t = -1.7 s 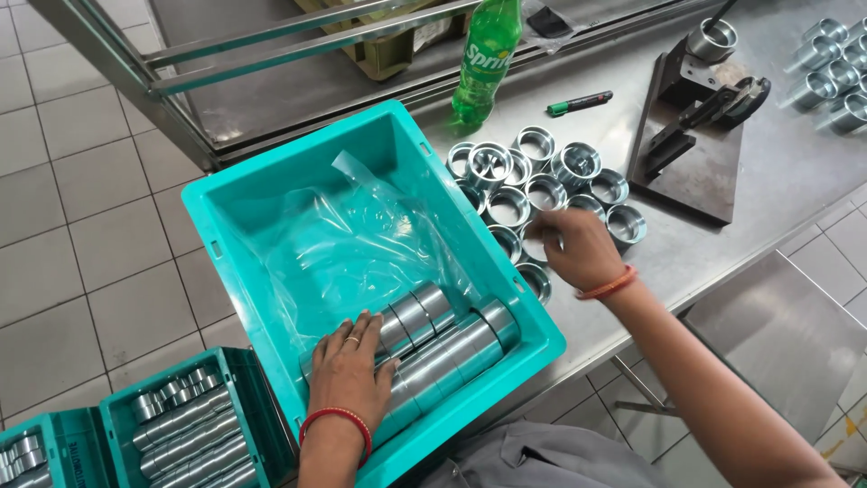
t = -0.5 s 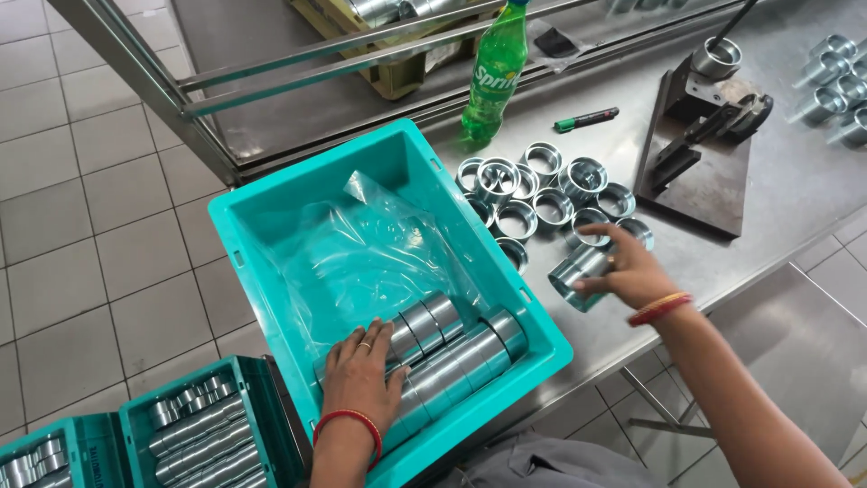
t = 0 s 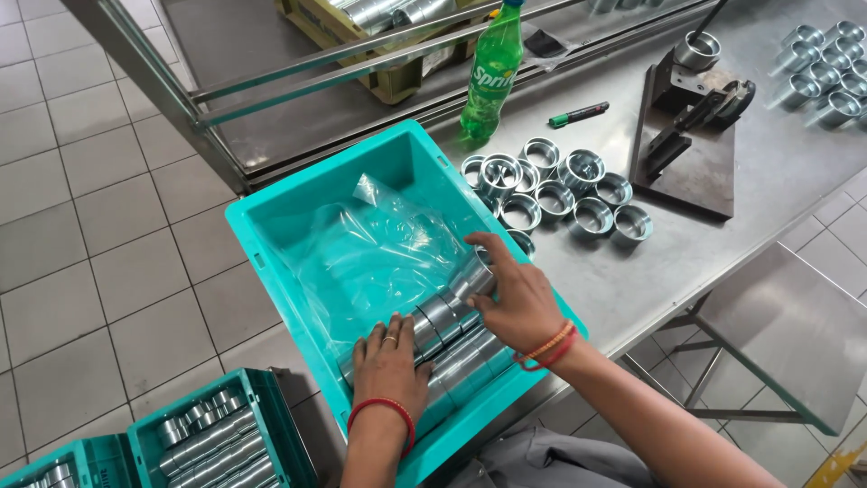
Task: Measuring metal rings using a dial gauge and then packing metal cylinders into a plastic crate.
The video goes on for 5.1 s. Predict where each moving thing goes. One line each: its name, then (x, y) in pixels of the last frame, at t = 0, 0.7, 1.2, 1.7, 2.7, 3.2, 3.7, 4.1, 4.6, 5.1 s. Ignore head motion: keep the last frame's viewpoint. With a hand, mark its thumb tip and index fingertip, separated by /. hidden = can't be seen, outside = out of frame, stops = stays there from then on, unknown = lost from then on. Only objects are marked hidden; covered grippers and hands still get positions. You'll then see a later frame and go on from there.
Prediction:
stack of shiny metal rings: (473, 282) (476, 289) (498, 278) stops
stack of shiny metal rings: (583, 168) (583, 168) (583, 168) (603, 210) (368, 311) (358, 317) (363, 313) stops
stack of shiny metal rings: (500, 172) (500, 172) (500, 172) (500, 172) (500, 172) (509, 172) (541, 208) (557, 174) (402, 281) (402, 289)
clear plastic liner: (379, 255) (387, 243) (377, 251) (392, 248) (398, 228) stops
left hand: (430, 368)/(408, 314) (424, 308)/(417, 290) (427, 226)/(423, 192) (434, 227)/(418, 200) (372, 360)/(305, 332) (381, 345)/(379, 309) (384, 339)/(378, 311) (384, 331)/(381, 316) (384, 322)/(382, 308) (397, 324)/(385, 299)
right hand: (469, 301)/(470, 236) (484, 320)/(479, 264) (608, 209)/(614, 176) (601, 238)/(586, 188) (372, 306)/(371, 274) (505, 174)/(482, 147) (557, 230)/(515, 206) (560, 193)/(547, 137) (412, 277)/(402, 255) (570, 212)/(536, 180)

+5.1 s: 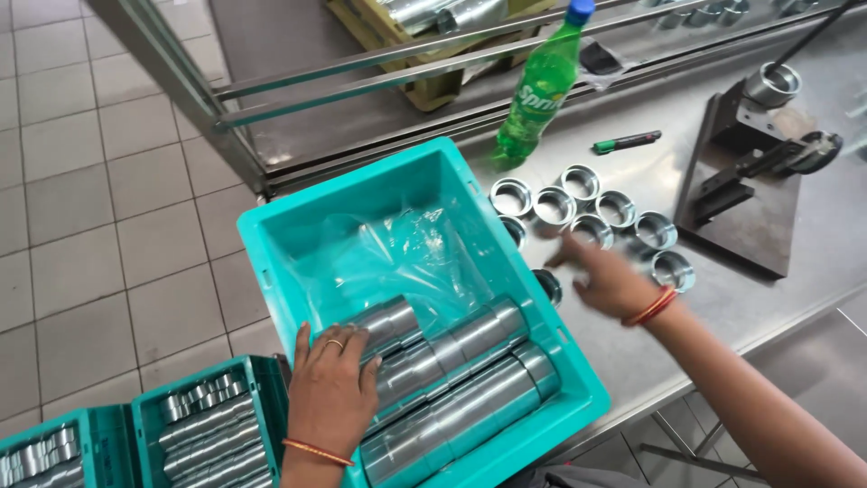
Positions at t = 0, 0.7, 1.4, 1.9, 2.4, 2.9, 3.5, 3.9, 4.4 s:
stack of shiny metal rings: (589, 233) (590, 235) (586, 251) (428, 296) stops
stack of shiny metal rings: (671, 272) (671, 272) (671, 272) (671, 272) (673, 272) (667, 227) (638, 260) (451, 274) (470, 278)
left hand: (374, 365)/(365, 334) (398, 366)/(371, 308) (405, 364)/(371, 310) (404, 360)/(374, 306) (397, 358)/(368, 305) (404, 358)/(369, 306) (409, 360)/(369, 310) (403, 365)/(367, 314) (403, 366)/(370, 315)
right hand: (584, 262)/(551, 223) (590, 253)/(589, 217) (588, 281)/(590, 193) (439, 299)/(445, 264) (652, 299)/(665, 258) (643, 241)/(665, 195) (621, 288)/(646, 208) (438, 294)/(449, 241) (459, 299)/(463, 256)

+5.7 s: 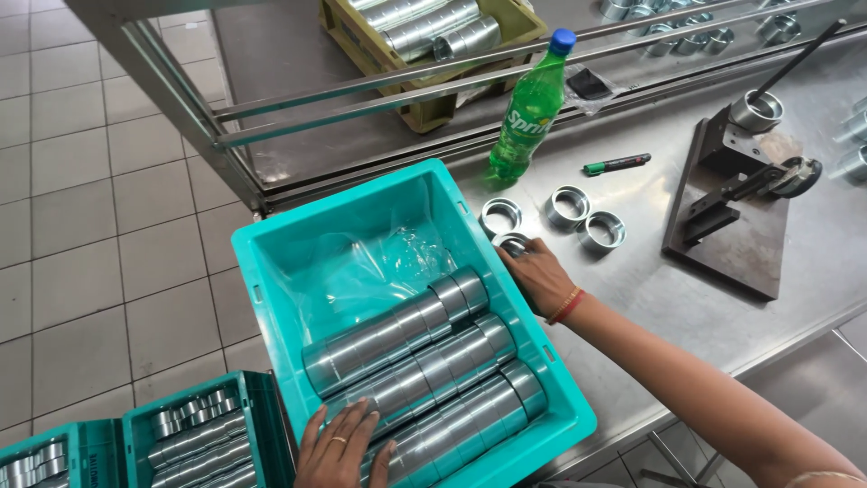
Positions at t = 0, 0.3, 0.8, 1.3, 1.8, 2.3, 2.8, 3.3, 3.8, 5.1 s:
stack of shiny metal rings: (512, 248) (586, 263) (363, 280) (332, 307) stops
stack of shiny metal rings: (604, 230) (604, 230) (604, 230) (604, 230) (612, 237) (585, 205) (564, 216) (379, 287) (386, 279) (386, 279)
shiny metal ring: (500, 218) (500, 218) (500, 218) (500, 218) (500, 218) (500, 218) (500, 218) (500, 218) (500, 221) (422, 254)
left hand: (384, 443)/(371, 415) (393, 448)/(382, 417) (396, 446)/(384, 413) (396, 446)/(383, 415) (390, 446)/(379, 414) (396, 442)/(384, 410) (396, 444)/(383, 411) (403, 438)/(391, 406) (368, 435)/(356, 398) (364, 423)/(310, 380)
right hand: (509, 277)/(491, 243) (572, 274)/(590, 226) (358, 282)/(377, 237) (413, 279)/(380, 258) (611, 244)/(620, 206) (566, 234)/(572, 180) (552, 226)/(568, 170) (371, 278)/(383, 253) (512, 258)/(507, 236) (445, 246)/(436, 230)

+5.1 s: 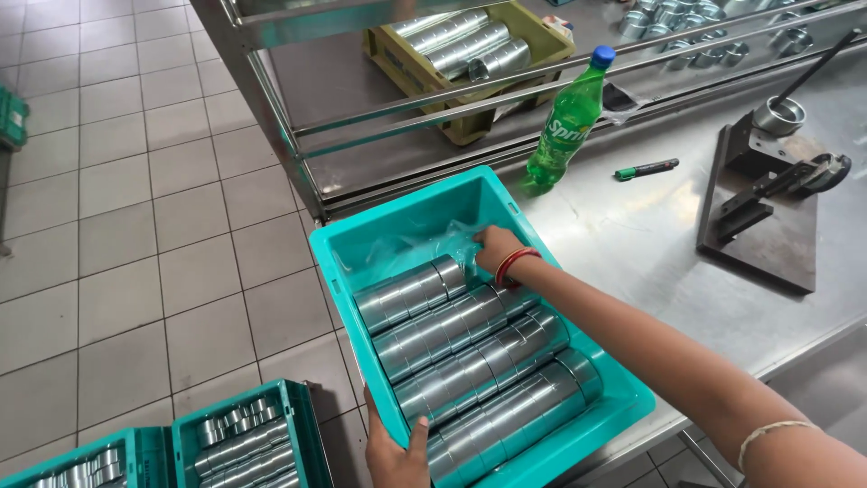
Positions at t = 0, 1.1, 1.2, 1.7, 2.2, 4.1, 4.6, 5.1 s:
left hand: (421, 422)/(367, 381) (445, 399)/(404, 363) (434, 398)/(370, 360) outside/(705, 447) (763, 413)/(750, 376) unknown
right hand: (484, 254)/(474, 240) (801, 482)/(821, 447) outside outside outside outside outside outside

